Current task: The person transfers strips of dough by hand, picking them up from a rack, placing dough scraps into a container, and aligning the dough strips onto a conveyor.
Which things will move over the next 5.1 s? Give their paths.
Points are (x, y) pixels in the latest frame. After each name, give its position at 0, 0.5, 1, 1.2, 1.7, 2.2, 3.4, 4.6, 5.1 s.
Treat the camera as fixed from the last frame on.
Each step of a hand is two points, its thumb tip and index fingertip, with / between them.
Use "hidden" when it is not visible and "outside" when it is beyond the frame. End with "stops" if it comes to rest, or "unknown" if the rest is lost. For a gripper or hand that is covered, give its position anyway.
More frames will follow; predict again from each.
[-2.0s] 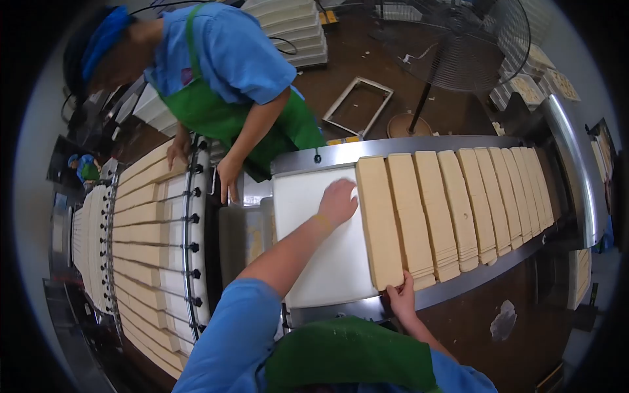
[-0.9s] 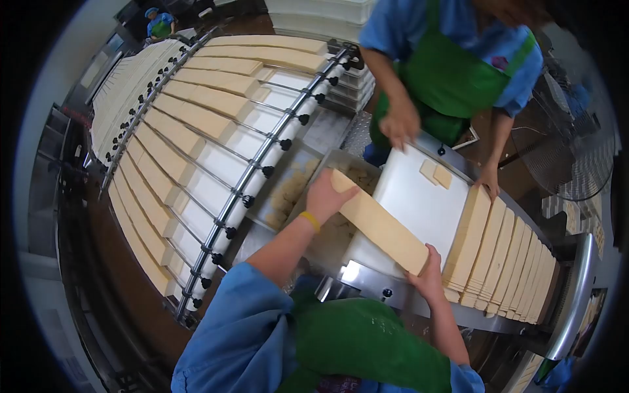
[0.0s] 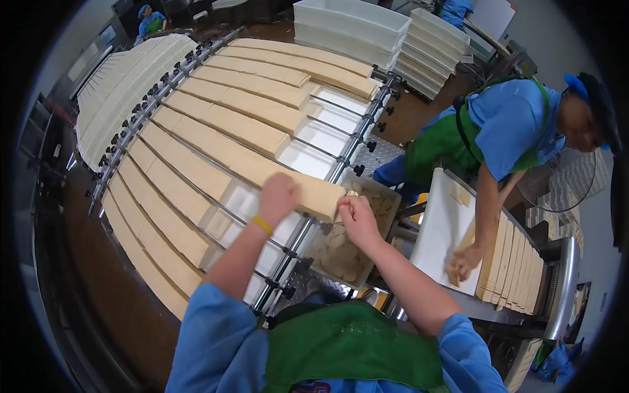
long dough strip: (285, 185) (255, 160) stops
small dough block: hidden (317, 201) (252, 204) (253, 202) (230, 195) (233, 188) hidden hidden hidden
dough end scrap: hidden (342, 212) (271, 212) (270, 213) (273, 225) (373, 246) hidden hidden hidden
long dough strip: (494, 257) (494, 257) (494, 257) (494, 257) (494, 257) (494, 257) (494, 257) (494, 257) (457, 240)
left hand: (297, 187)/(290, 187) (305, 196)/(300, 188) (233, 191)/(236, 191) (236, 189)/(235, 190) (243, 203)/(214, 193) (241, 198)/(215, 189) (388, 257)/(379, 257) (527, 180)/(528, 170) (495, 216)/(496, 214)
right hand: (342, 209)/(341, 205) (335, 221)/(338, 213) (266, 215)/(270, 207) (265, 210)/(270, 203) (277, 222)/(273, 219) (378, 277)/(377, 270) (456, 294)/(449, 294) (571, 330)/(571, 324) (469, 288)/(471, 278)

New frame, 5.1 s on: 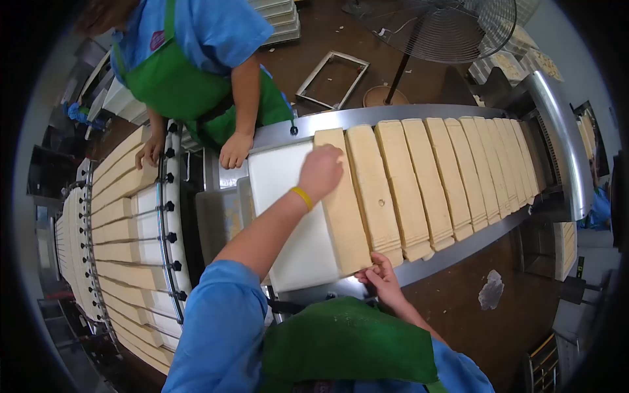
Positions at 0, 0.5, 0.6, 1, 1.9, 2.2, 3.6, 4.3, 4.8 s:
long dough strip: (343, 201) (316, 208) (293, 222) (256, 268) (169, 338) (170, 339) (156, 330) (160, 330) (170, 320)
dough end scrap: hidden hidden hidden hidden hidden hidden (181, 337) (181, 338) (211, 333)
left hand: (340, 163)/(342, 157) (308, 160)/(287, 145) (265, 183)/(242, 178) (223, 257)/(206, 252) (144, 319)/(147, 320) (143, 317)/(147, 318) (153, 328)/(147, 327) stops
right hand: (366, 275)/(372, 253) (342, 274)/(351, 247) (331, 276)/(341, 243) (318, 282)/(320, 249) (201, 355)/(188, 338) (198, 353)/(186, 337) (182, 341)/(173, 325) (182, 342)/(175, 325) (211, 336)/(203, 318)

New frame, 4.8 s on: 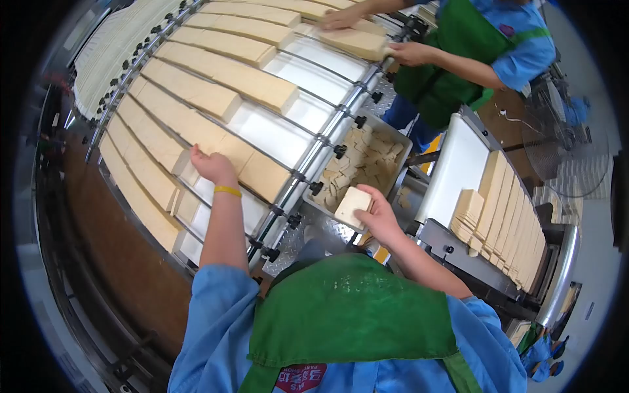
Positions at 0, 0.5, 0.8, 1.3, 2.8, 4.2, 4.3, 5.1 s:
long dough strip: (238, 159) (209, 85) (209, 85) (209, 85) hidden hidden hidden hidden
short stack of dough slices: (467, 213) (467, 213) (468, 211) (448, 184) hidden hidden hidden hidden
long dough strip: (488, 196) (488, 196) (488, 196) (488, 196) (425, 164) (240, 140) stops
small dough block: hidden hidden hidden hidden hidden (327, 152) (319, 123) hidden
left hand: (211, 155)/(195, 145) (279, 134)/(278, 114) (471, 193)/(476, 180) (468, 161)/(465, 155) (386, 107)/(369, 98) (331, 166)/(317, 138) (329, 136)/(311, 109) (459, 134)/(459, 130)
right hand: (354, 211)/(357, 185) (447, 247)/(455, 240) (454, 238)/(461, 229) (456, 245)/(457, 225) (450, 215)/(462, 194) (409, 196)/(419, 181) (411, 204)/(418, 191) (475, 259)/(480, 258)

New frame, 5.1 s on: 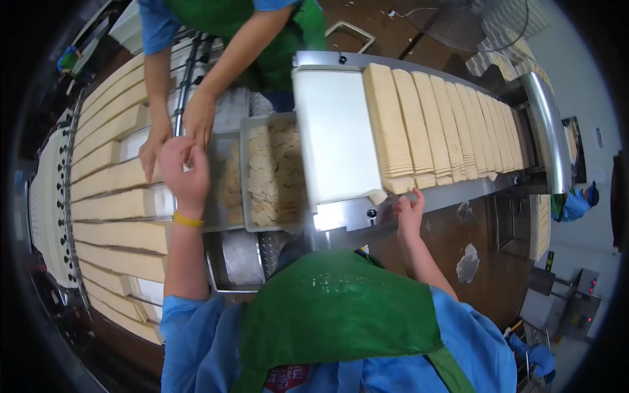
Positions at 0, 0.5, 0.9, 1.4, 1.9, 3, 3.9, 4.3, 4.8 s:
long dough strip: (387, 128) (384, 124) (379, 130) (330, 157) (204, 263) (120, 261) (120, 261) (120, 261) hidden
long dough strip: (431, 128) (431, 128) (431, 128) (431, 128) (431, 128) (431, 128) (431, 128) (393, 127) (389, 132)
left hand: (197, 145)/(193, 143) (379, 91)/(376, 82) (375, 86)/(364, 67) (292, 137)/(267, 140) (134, 261)/(140, 260) (141, 285)/(138, 283) (501, 365)/(506, 320) (409, 102)/(405, 94) (398, 87)/(387, 66)
right hand: (401, 198)/(411, 189) (398, 186)/(405, 171) (395, 187)/(401, 166) (377, 183)/(382, 151) (275, 261)/(262, 234) (200, 303)/(187, 288) (419, 198)/(425, 187) (411, 190)/(419, 173) (407, 191)/(412, 171)

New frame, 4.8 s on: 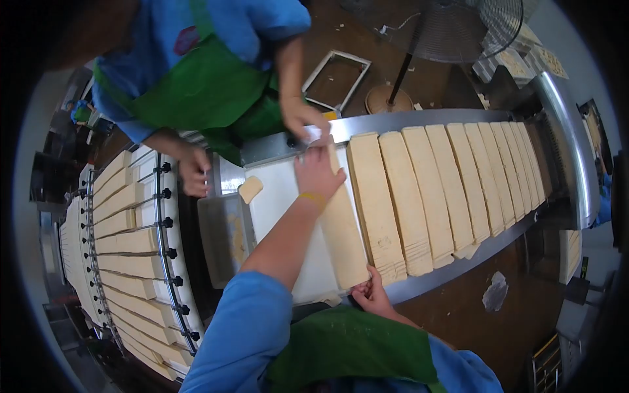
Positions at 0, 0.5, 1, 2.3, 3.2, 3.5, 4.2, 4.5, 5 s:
long dough strip: (342, 221) (284, 266) (197, 339) (159, 379) (142, 379) hidden hidden hidden hidden
short stack of dough slices: hidden hidden (333, 306) (333, 306) (333, 306) (337, 288) hidden hidden hidden
long dough strip: (405, 201) (405, 201) (405, 201) (405, 201) (405, 201) (405, 201) (350, 216) (349, 217) (292, 249)
left hand: (341, 170)/(324, 145) (241, 259)/(223, 256) (157, 330)/(154, 330) (171, 365)/(167, 362) (297, 297)/(290, 270) (349, 297)/(348, 266) (304, 227)/(300, 210) (359, 174)/(348, 150) (262, 219)/(234, 212)
right hand: (353, 293)/(366, 266) (335, 290)/(337, 259) (238, 344)/(230, 327) (201, 379)/(205, 378) (380, 291)/(392, 279) (367, 287)/(381, 269) (358, 290)/(373, 264) (357, 292)/(371, 265) (335, 295)/(345, 256)

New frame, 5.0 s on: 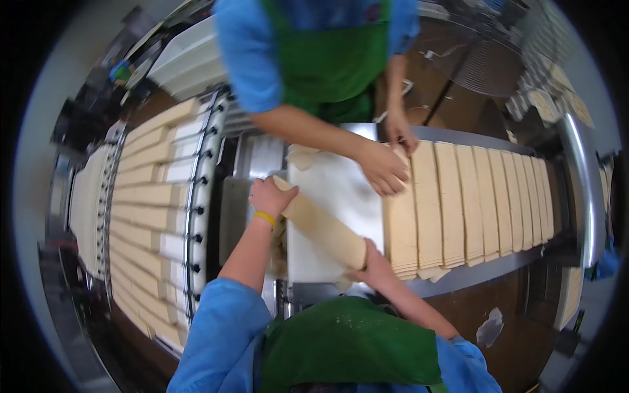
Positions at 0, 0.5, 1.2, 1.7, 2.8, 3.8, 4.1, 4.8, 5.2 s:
long dough strip: (319, 224) (247, 248) (180, 251) (168, 253) (155, 246) (155, 246) (155, 246) hidden hidden
dough end scrap: hidden hidden (203, 257) (192, 259) (209, 270) (252, 259) hidden hidden hidden
long dough strip: (428, 206) (428, 206) (428, 206) (428, 206) (428, 206) (428, 206) (428, 206) (352, 207) (328, 214)
left hand: (299, 191)/(273, 180) (221, 226)/(204, 221) (156, 236)/(158, 235) (145, 240)/(141, 234) (173, 281)/(160, 270) (173, 270)/(156, 265) (194, 246)/(189, 242) (361, 163)/(359, 146) (317, 169)/(297, 154)
right hand: (350, 272)/(366, 238) (304, 273)/(310, 242) (199, 260)/(199, 242) (187, 260)/(191, 244) (212, 272)/(208, 257) (267, 281)/(270, 263) (356, 292)/(369, 277) (346, 272)/(366, 252) (341, 270)/(357, 243)

